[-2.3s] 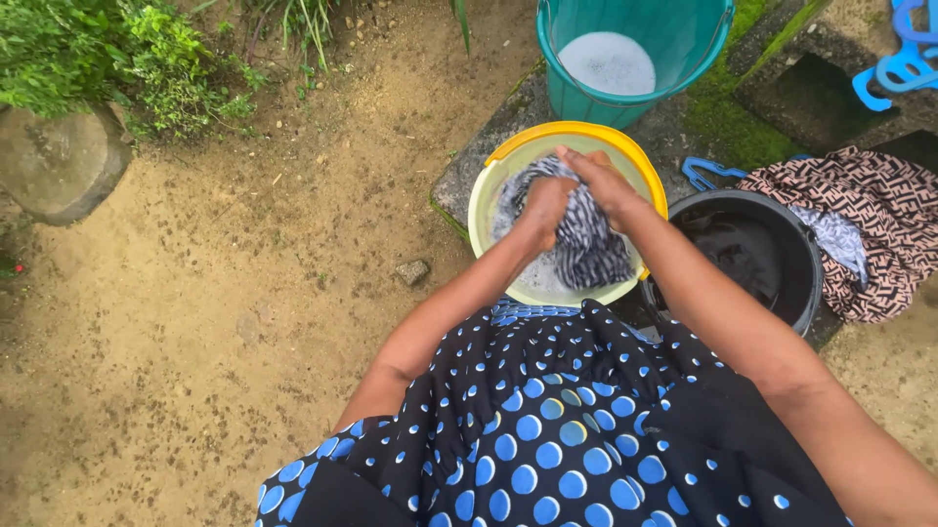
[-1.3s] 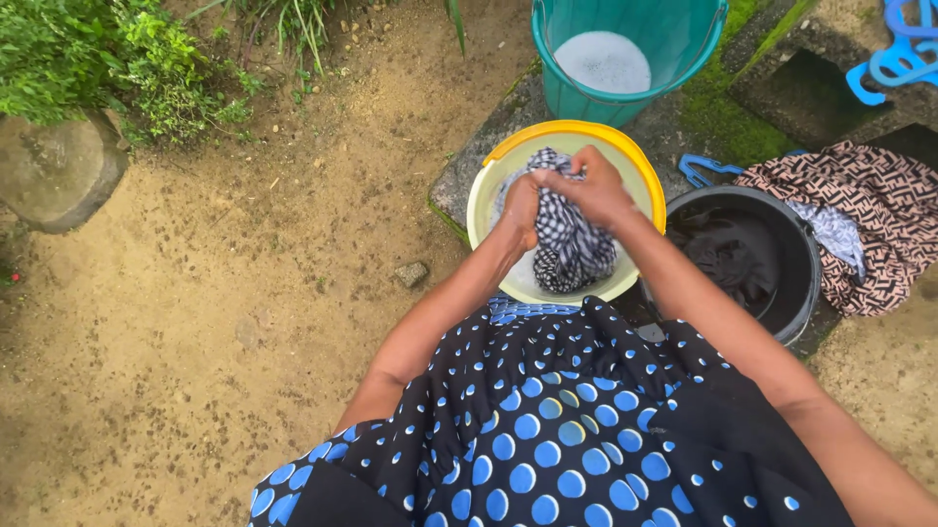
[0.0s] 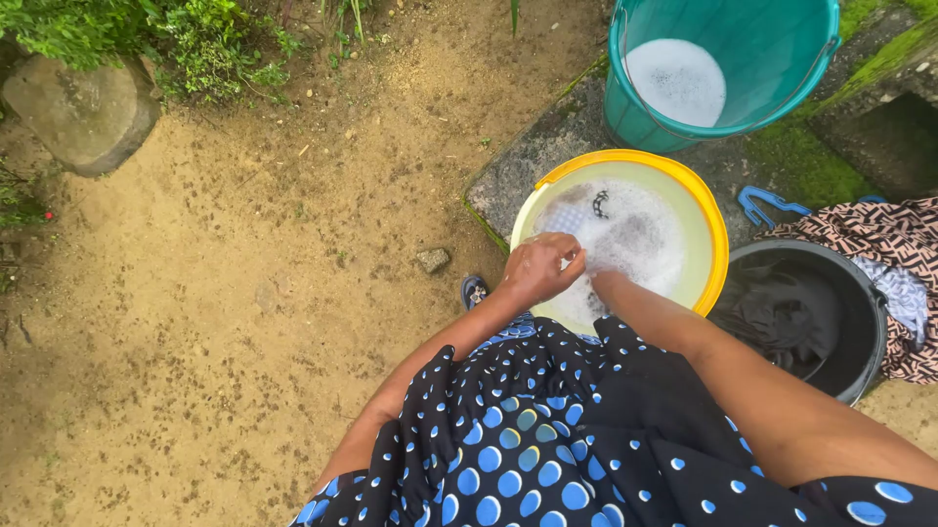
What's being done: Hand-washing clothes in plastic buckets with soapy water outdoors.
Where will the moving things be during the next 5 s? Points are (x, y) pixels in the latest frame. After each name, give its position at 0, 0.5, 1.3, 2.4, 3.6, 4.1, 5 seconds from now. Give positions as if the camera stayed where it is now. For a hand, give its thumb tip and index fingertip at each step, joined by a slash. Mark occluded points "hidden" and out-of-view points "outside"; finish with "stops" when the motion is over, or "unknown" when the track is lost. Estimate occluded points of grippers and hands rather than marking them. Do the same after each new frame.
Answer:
black-and-white checkered garment: (598, 271) (601, 262) (605, 261) (609, 279) (583, 207) (621, 233) (608, 177)
left hand: (583, 255)/(573, 256) (614, 288)/(575, 195) (585, 231)/(582, 203) (626, 278)/(639, 247) (603, 194)/(601, 193) (651, 223)/(636, 160) (635, 262)/(633, 204)
right hand: (588, 280)/(575, 263) (594, 237)/(606, 228) (618, 278)/(648, 225) (613, 254)/(583, 189) (561, 259)/(622, 197) (570, 236)/(578, 195) (584, 208)/(608, 177)

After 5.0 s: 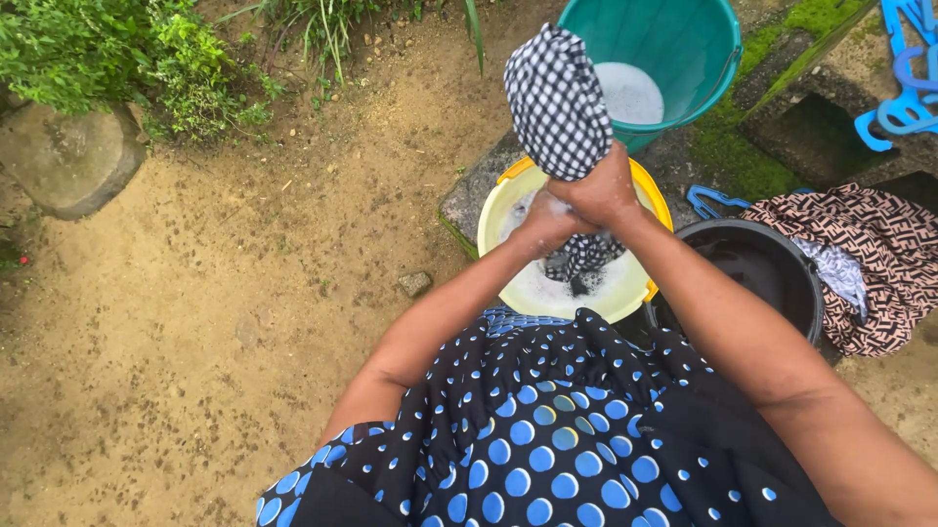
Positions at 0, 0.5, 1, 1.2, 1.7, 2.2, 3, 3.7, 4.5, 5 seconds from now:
black-and-white checkered garment: (569, 146) (563, 148) (563, 144) (559, 137) (583, 161) (834, 197) (746, 264) (731, 271) stops
checkered garment with pale lining: hidden hidden hidden hidden hidden (602, 189) (602, 189) (591, 227) (561, 212) (579, 201)
left hand: (602, 230)/(596, 180) (590, 211)/(582, 182) (593, 197)/(589, 162) (591, 196)/(576, 154) (604, 217)/(588, 196) (707, 286)/(710, 201) (566, 209)/(552, 194) (554, 204)/(558, 210) (554, 221)/(564, 227) (581, 227)/(597, 214)
right hand: (552, 177)/(570, 150) (564, 217)/(582, 152) (561, 233)/(555, 200) (548, 230)/(554, 194) (565, 255)/(563, 229) (796, 254)/(838, 192) (688, 276)/(710, 244) (566, 269)/(565, 266) (545, 254)/(557, 237) (592, 197)/(576, 196)

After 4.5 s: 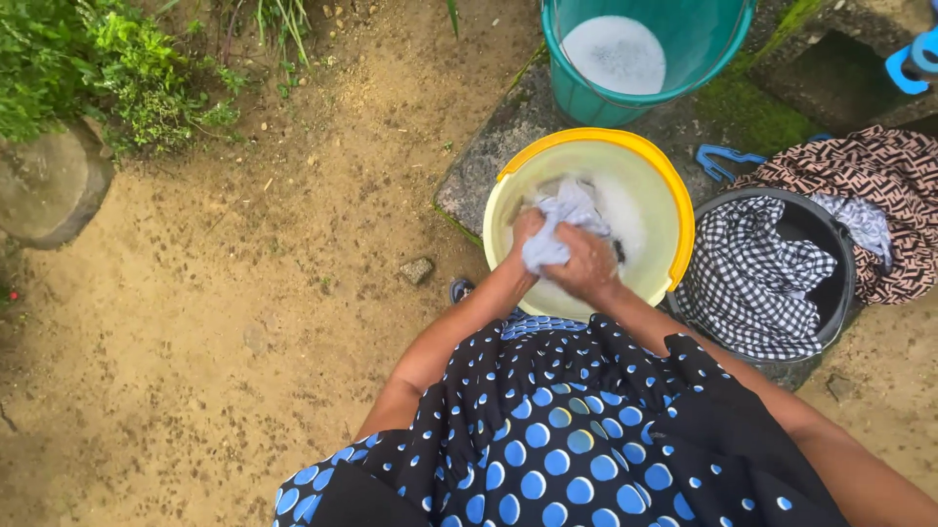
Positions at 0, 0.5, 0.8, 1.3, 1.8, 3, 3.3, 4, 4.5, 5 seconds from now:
checkered garment with pale lining: (566, 227) (590, 239) (581, 214) (592, 244) (577, 236) (577, 270) (593, 260) (583, 259) (653, 226) (583, 255)
left hand: (554, 204)/(565, 209) (585, 220)/(602, 204) (549, 173)/(568, 176) (559, 198)/(570, 200) (536, 177)/(545, 174) (565, 142)/(576, 151) (562, 218)/(551, 179) (554, 175)/(572, 178) (549, 202)/(549, 177) (542, 162)/(563, 156)
right hand: (549, 251)/(560, 231) (595, 188)/(577, 185) (567, 192)/(581, 168) (581, 212)/(586, 202) (593, 208)/(601, 216) (571, 227)/(572, 201) (640, 176)/(628, 157) (578, 166)/(581, 167) (769, 45)/(737, 63) (589, 227)/(598, 175)

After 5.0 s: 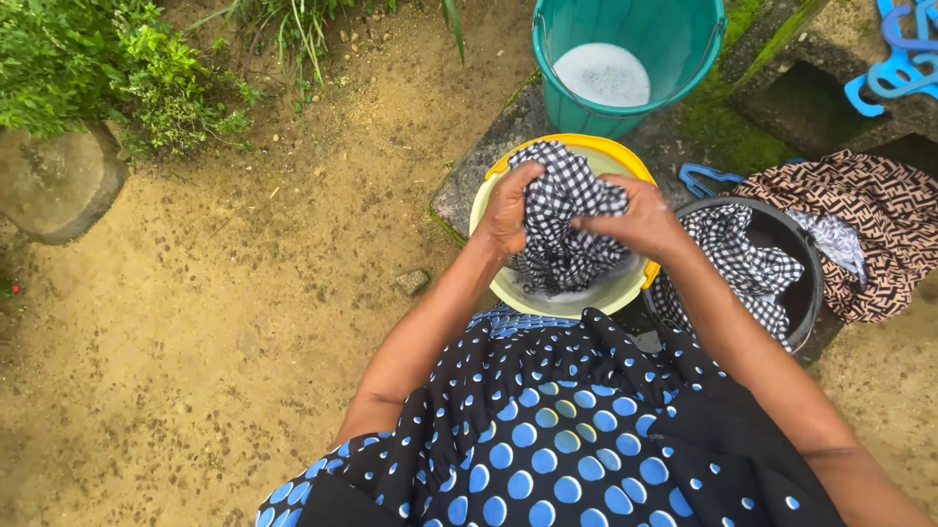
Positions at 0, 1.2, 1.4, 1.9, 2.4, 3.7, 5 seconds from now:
checkered garment with pale lining: (566, 217) (565, 232) (558, 226) (564, 226) (569, 223) (546, 221) (552, 227)
left hand: (538, 167)/(558, 163) (561, 255)/(553, 235) (553, 286)/(548, 264) (545, 289)/(544, 286) (549, 190)/(544, 197) (527, 146)/(556, 152) (541, 195)/(550, 197)
right hand: (581, 229)/(591, 182) (588, 236)/(593, 217) (544, 249)/(550, 213) (541, 223)/(552, 220) (573, 196)/(571, 191) (532, 210)/(542, 191) (538, 214)/(540, 196)

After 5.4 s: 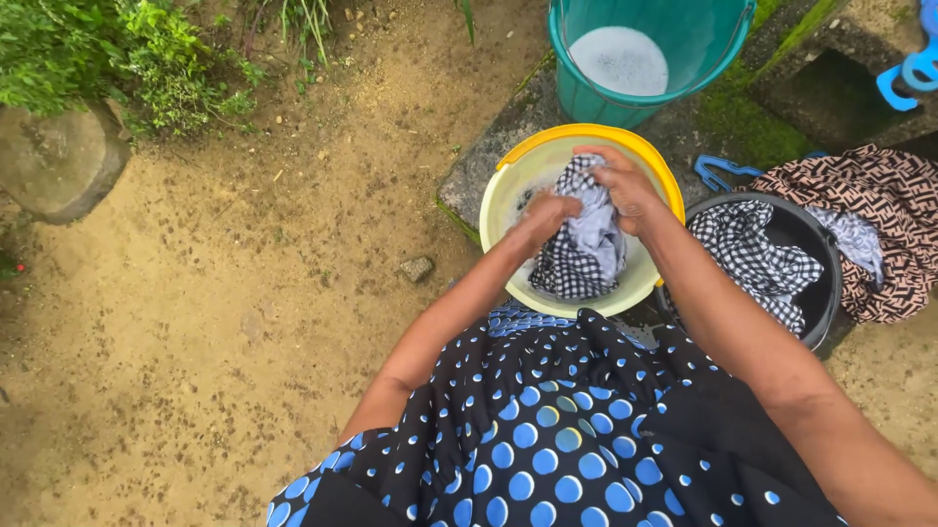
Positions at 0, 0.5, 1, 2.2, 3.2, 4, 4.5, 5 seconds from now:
checkered garment with pale lining: (580, 231) (570, 218) (572, 210) (569, 231) (572, 242) (578, 237) (561, 261) (574, 234)
left hand: (576, 205)/(579, 211) (544, 219)/(542, 204) (564, 206)/(547, 202) (553, 167)/(575, 179) (567, 172)/(576, 179) (582, 189)/(585, 195) (558, 167)/(571, 184) (544, 145)/(567, 150)
right hand: (588, 173)/(576, 154) (551, 253)/(543, 231) (568, 210)/(575, 191) (547, 241)/(543, 223) (552, 248)/(549, 233) (583, 160)/(575, 162) (536, 205)/(541, 208) (591, 155)/(618, 157)

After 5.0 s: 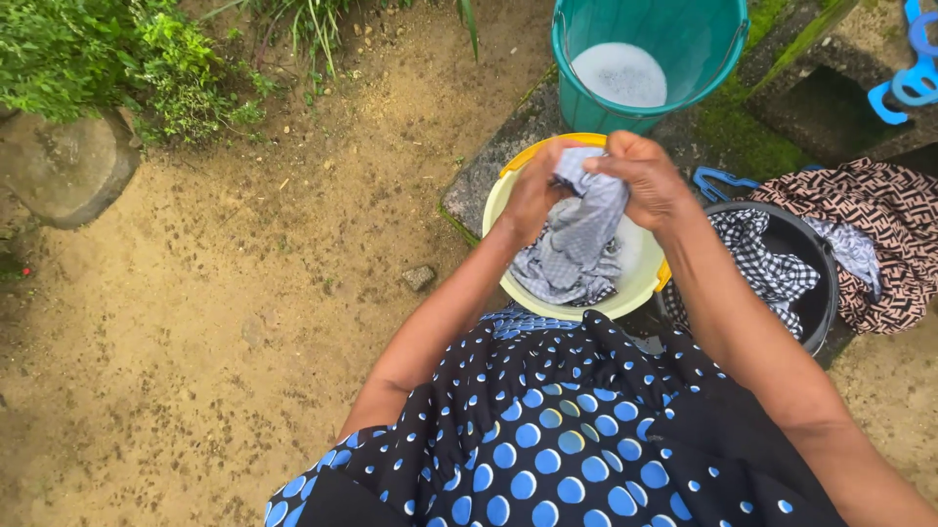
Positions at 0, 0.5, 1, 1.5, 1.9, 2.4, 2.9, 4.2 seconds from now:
checkered garment with pale lining: (577, 234) (573, 229) (572, 230) (561, 267) (571, 240) (574, 253) (581, 218) (568, 221)
left hand: (548, 149)/(570, 154) (562, 200)/(530, 202) (560, 170)/(550, 179) (538, 162)/(549, 184) (543, 167)/(556, 185) (545, 216)/(527, 222) (544, 210)/(526, 215) (546, 206)/(550, 186)
right hand: (593, 158)/(619, 161) (638, 164)/(630, 116) (608, 162)/(620, 153) (537, 212)/(551, 220) (559, 190)/(563, 188) (528, 271)/(534, 228) (541, 237)/(545, 223) (555, 258)/(583, 152)

